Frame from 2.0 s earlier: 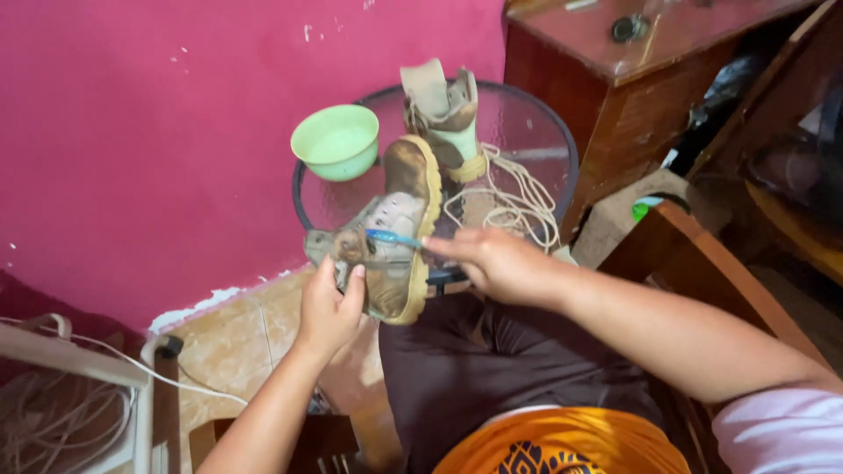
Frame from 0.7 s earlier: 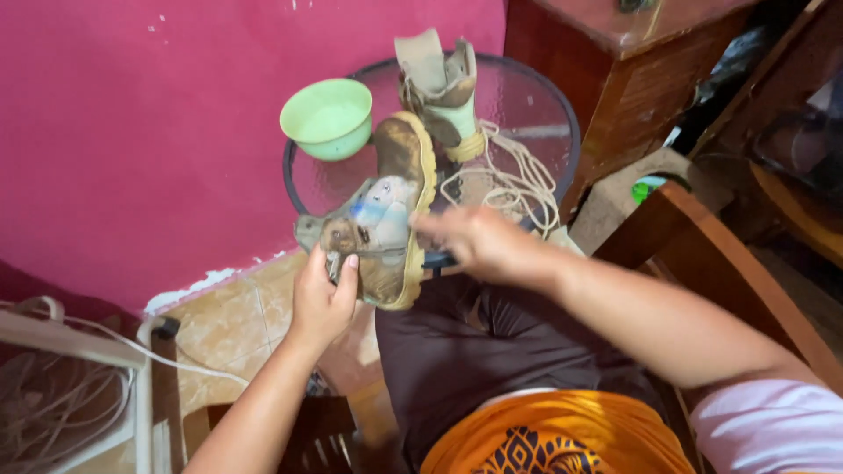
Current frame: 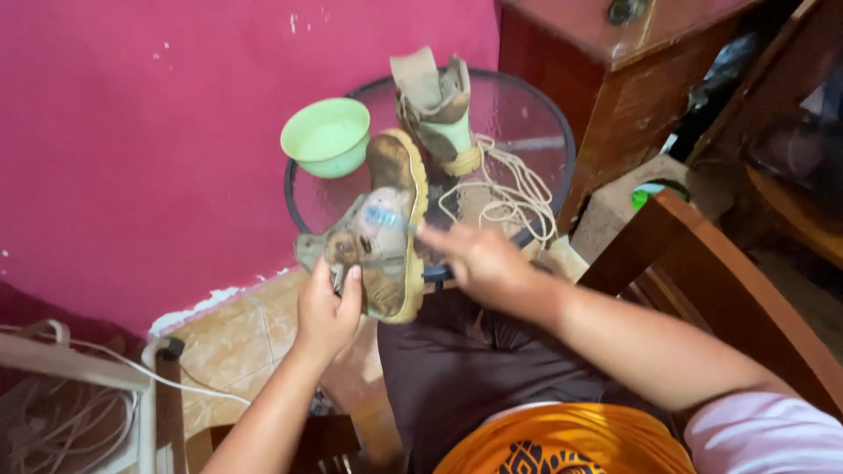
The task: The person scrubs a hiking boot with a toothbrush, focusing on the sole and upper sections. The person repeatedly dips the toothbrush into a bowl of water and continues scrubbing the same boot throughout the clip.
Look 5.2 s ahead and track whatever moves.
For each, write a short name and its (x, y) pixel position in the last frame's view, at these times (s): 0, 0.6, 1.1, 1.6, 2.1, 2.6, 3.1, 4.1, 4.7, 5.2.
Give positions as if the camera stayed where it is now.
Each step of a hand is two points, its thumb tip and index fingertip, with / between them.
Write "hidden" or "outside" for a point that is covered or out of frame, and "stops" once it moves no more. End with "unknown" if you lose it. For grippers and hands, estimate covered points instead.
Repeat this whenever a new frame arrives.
blue toothbrush: (408, 225) (404, 246) (461, 196) (450, 216) (422, 243) (424, 211) (431, 245) (440, 204) (406, 244) (395, 255)
left hand: (353, 268)/(354, 257) (351, 265)/(351, 248) (343, 271)/(339, 255) (346, 269)/(341, 255) (341, 263)/(338, 254) (342, 259)/(337, 248) (330, 256)/(327, 244) (330, 257)/(327, 245) (333, 263)/(331, 253) (332, 256)/(331, 244)
right hand: (451, 253)/(412, 232) (453, 269)/(417, 249) (480, 230)/(468, 207) (475, 235)/(461, 221) (459, 255)/(440, 244) (455, 229)/(436, 213) (461, 249)/(443, 242) (465, 226)/(449, 216) (444, 248)/(427, 237) (426, 272)/(418, 266)

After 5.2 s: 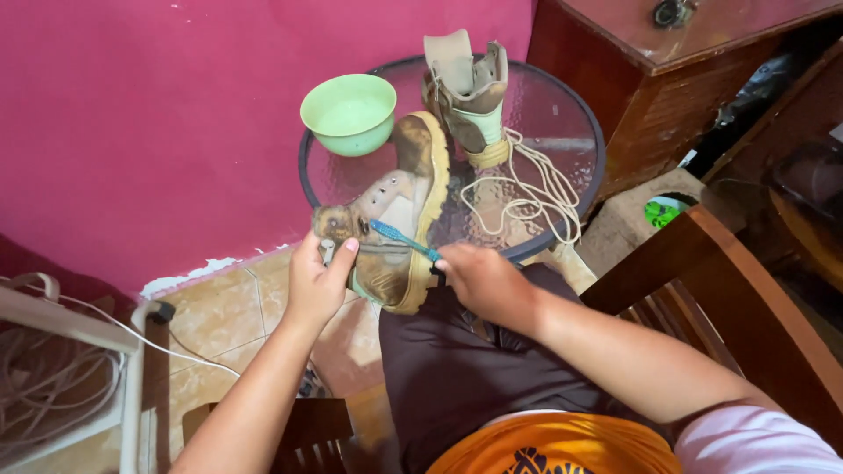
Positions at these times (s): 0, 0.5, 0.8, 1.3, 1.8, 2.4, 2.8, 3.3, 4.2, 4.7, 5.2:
blue toothbrush: (412, 245) (420, 143) (365, 64) (375, 110) (382, 106) (384, 69) (414, 218) (378, 227) (397, 237) (403, 250) (421, 217)
left hand: (351, 241)/(350, 228) (363, 242)/(364, 231) (367, 254)/(364, 254) (353, 254)/(356, 244) (345, 255)/(347, 235) (333, 254)/(328, 260) (350, 238)/(353, 224) (353, 237)/(354, 231) (348, 240)/(352, 219) (356, 247)/(358, 223) (357, 248)/(359, 232)
right hand: (443, 266)/(435, 259) (450, 168)/(447, 167) (399, 55)/(397, 63) (384, 82)/(388, 94) (376, 79)/(377, 88) (413, 85)/(404, 88) (449, 241)/(431, 226) (410, 249)/(395, 235) (442, 259)/(415, 246) (445, 267)/(421, 257) (458, 250)/(434, 231)

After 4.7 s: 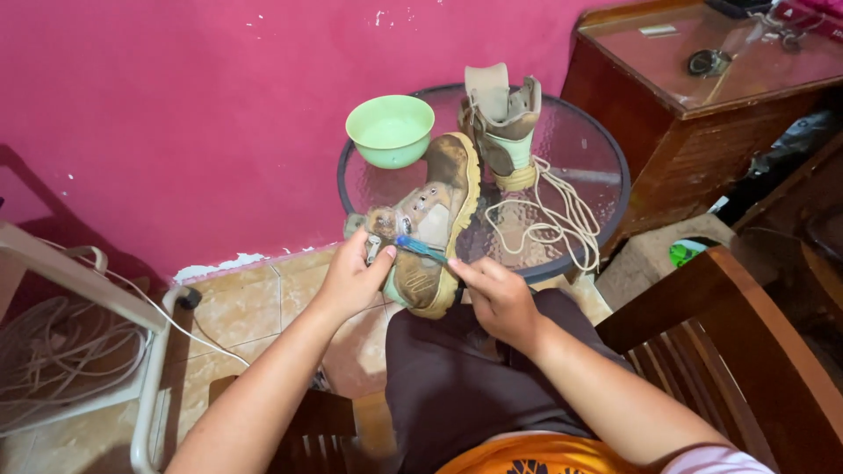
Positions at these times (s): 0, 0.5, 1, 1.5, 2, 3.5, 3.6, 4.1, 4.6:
blue toothbrush: (433, 255) (453, 227) (456, 221) (442, 220) (457, 222) (468, 223) (475, 210) (437, 261) (462, 232)
left hand: (391, 247)/(395, 226) (391, 248)/(395, 233) (396, 249)/(398, 237) (402, 255)/(404, 241) (402, 252)/(405, 232) (399, 253)/(397, 227) (401, 250)/(401, 224) (389, 247)/(391, 219) (392, 248)/(393, 216)
right hand: (471, 277)/(450, 265) (486, 262)/(464, 241) (501, 252)/(473, 232) (485, 253)/(456, 231) (501, 254)/(472, 237) (505, 251)/(481, 232) (507, 251)/(487, 227) (477, 290)/(455, 271) (491, 267)/(474, 245)

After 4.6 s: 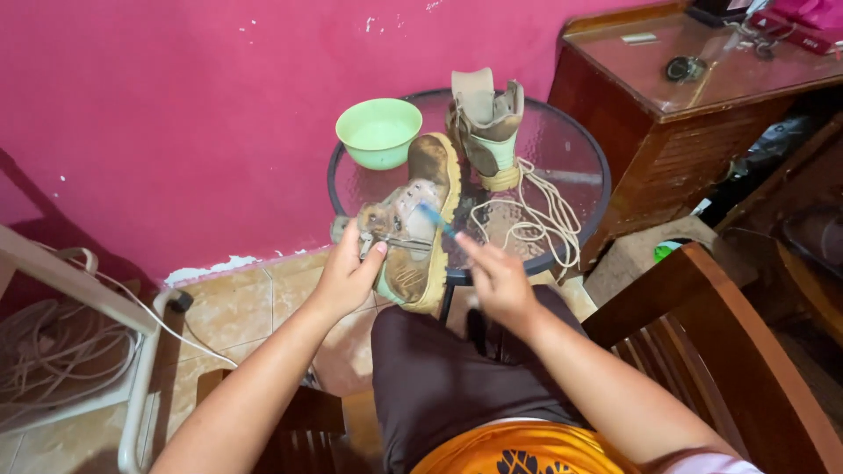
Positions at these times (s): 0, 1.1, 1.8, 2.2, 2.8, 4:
brown hiking boot with yellow sole: (410, 224) (418, 222) (432, 226) stops
blue toothbrush: (447, 229) (437, 259) (466, 233) (464, 229) (456, 231) (439, 239)
left hand: (378, 245)/(379, 213) (382, 250)/(384, 226) (391, 250)/(393, 226) (391, 249)/(389, 219) (396, 254)/(398, 225) (385, 245)/(388, 218)
right hand: (475, 263)/(458, 241) (460, 280)/(450, 265) (479, 254)/(473, 239) (484, 256)/(480, 241) (478, 258)/(467, 243) (470, 265)/(466, 257)

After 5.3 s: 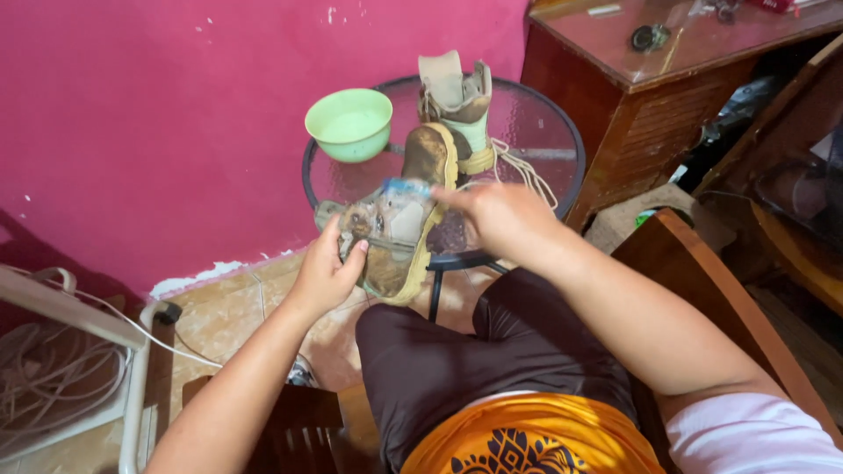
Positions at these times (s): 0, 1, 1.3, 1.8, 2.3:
brown hiking boot with yellow sole: (400, 216) (401, 215) (391, 213) (411, 224) (421, 234)
blue toothbrush: (425, 191) (456, 210) (450, 219) (505, 143) (514, 182)
left hand: (362, 244)/(364, 227) (365, 238)/(361, 212) (363, 240)/(351, 211) (361, 242)/(359, 212) (367, 231)/(310, 205)
right hand: (469, 210)/(436, 194) (497, 231)/(470, 212) (484, 238)/(461, 227) (497, 182)/(506, 145) (504, 227)/(502, 199)

